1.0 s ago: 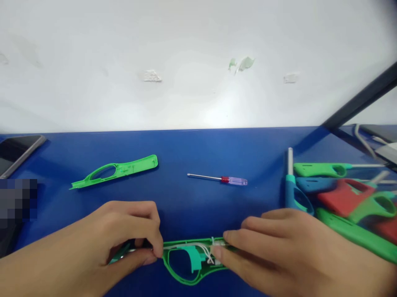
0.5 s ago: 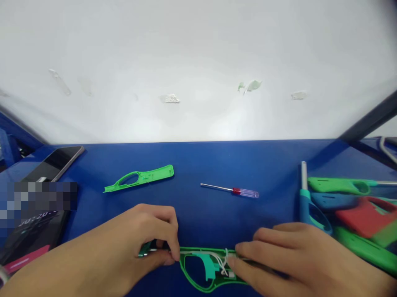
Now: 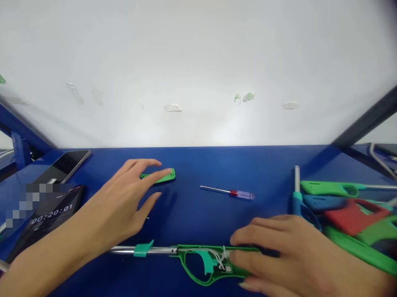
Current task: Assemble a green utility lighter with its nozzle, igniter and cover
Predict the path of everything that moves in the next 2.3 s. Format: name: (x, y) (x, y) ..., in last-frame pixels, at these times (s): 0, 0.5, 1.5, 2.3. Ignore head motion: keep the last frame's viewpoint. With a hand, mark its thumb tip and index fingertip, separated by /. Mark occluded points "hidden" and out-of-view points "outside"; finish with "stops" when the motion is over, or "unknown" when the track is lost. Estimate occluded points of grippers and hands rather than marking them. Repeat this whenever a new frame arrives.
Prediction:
green lighter cover shell: (148, 177) (147, 179) (236, 285) (218, 263)
left hand: (158, 194)/(170, 175) (143, 185)/(153, 177) (173, 259)/(196, 256) (155, 251)/(188, 240)
right hand: (251, 275)/(235, 266) (253, 228)/(235, 223) (265, 296)/(255, 258) (246, 279)/(235, 242)

